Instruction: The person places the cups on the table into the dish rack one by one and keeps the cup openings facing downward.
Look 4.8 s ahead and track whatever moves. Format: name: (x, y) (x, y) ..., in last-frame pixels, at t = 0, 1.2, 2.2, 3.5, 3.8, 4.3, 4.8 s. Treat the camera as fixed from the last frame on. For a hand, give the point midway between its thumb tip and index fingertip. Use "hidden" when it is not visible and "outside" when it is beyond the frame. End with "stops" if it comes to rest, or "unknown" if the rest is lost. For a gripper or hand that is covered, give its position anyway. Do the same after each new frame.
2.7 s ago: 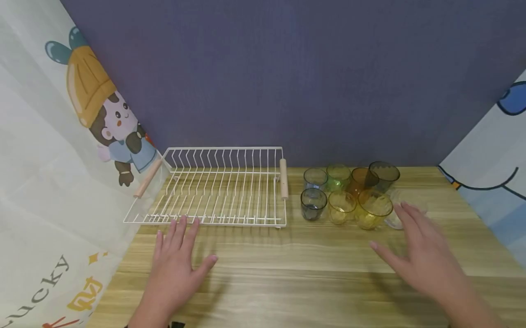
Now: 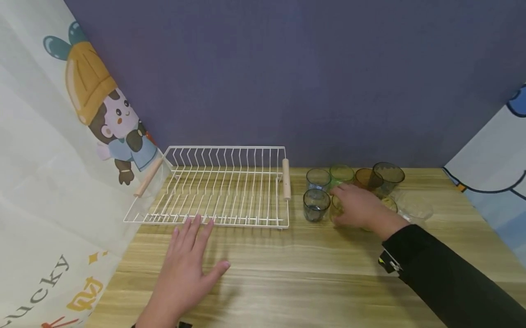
small pale amber glass: (337, 208) (344, 202) (300, 213) (285, 212) (283, 212) (260, 206) (226, 186)
left hand: (221, 243) (226, 227) (283, 208) (287, 207) (282, 207) (257, 198) (221, 177)
right hand: (335, 208) (349, 192) (318, 202) (299, 204) (294, 203) (305, 199) (308, 202)

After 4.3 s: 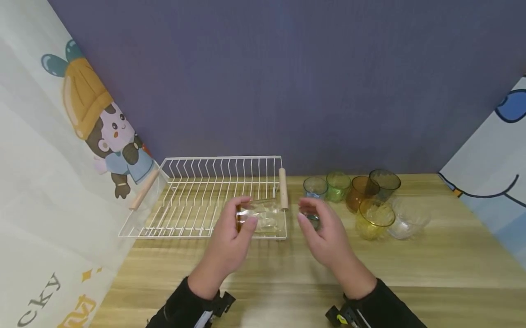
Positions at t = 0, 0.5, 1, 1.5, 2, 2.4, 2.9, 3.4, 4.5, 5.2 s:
small pale amber glass: (258, 216) (223, 196) (210, 191) (189, 182) (182, 176) (179, 172) (189, 173) (184, 169) hidden hidden
left hand: (255, 207) (218, 188) (207, 180) (193, 178) (185, 175) (182, 176) (192, 178) (188, 172) (184, 174) (191, 164)

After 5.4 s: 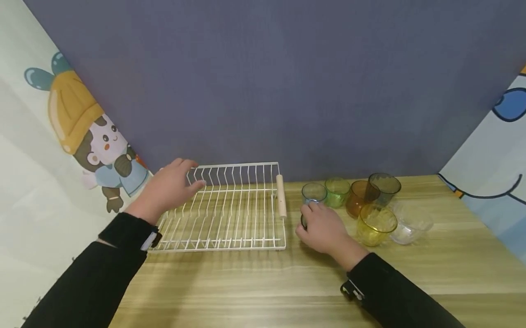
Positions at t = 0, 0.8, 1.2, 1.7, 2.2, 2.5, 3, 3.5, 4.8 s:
small smoky gray glass: (304, 220) (304, 220) (305, 220) (309, 223) (306, 224) (296, 225) (292, 224) (290, 227) (252, 208)
left hand: (200, 175) (225, 211) (232, 215) (236, 219) (241, 217) (259, 214) (281, 215) (291, 218) (254, 199)
right hand: (305, 220) (305, 218) (305, 218) (312, 211) (319, 206) (310, 209) (307, 209) (306, 211) (301, 206)

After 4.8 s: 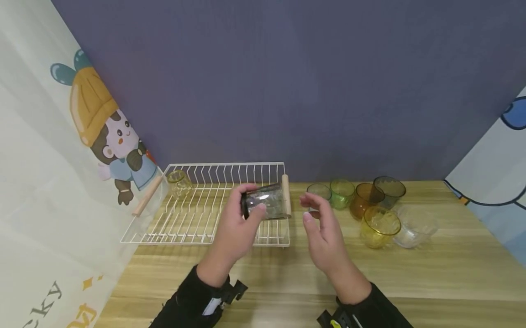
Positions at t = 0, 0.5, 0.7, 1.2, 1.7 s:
small smoky gray glass: (265, 202) (237, 184) (232, 183) (224, 184) (220, 176)
left hand: (262, 196) (234, 179) (230, 177) (223, 175) (221, 168)
right hand: (308, 205) (303, 210) (302, 217) (338, 224) (368, 218)

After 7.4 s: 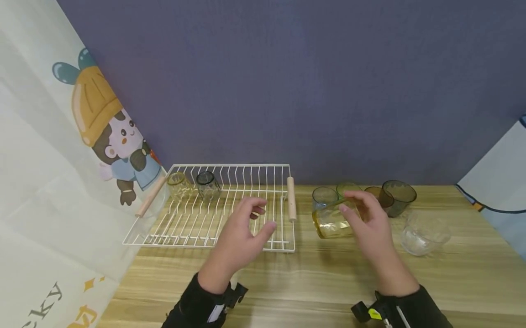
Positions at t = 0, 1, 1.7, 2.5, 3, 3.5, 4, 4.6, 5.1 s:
large yellow glass: (337, 220) (314, 230) (304, 238) (269, 224) (217, 207) (182, 206) (178, 206) (175, 214) (175, 217)
left hand: (274, 214) (300, 226) (306, 236) (270, 220) (209, 202) (174, 200) (170, 198) (174, 208) (171, 213)
right hand: (348, 202) (330, 214) (320, 221) (318, 220) (310, 221) (316, 227) (358, 231) (327, 210) (317, 192)

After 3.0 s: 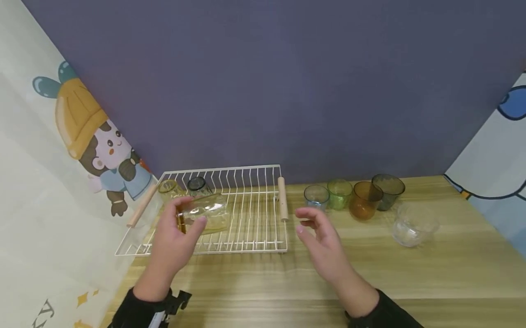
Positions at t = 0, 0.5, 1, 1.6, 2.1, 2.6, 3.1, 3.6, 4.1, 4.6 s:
large yellow glass: (204, 214) (169, 215) (165, 215) (163, 223) (164, 226) (163, 223) (160, 224) (155, 225) stops
left hand: (199, 208) (164, 208) (160, 206) (166, 216) (163, 220) (160, 219) (160, 213) (168, 210) (195, 214) (231, 214)
right hand: (300, 221) (307, 227) (349, 228) (318, 208) (308, 191) (304, 189) (302, 193) (304, 199) stops

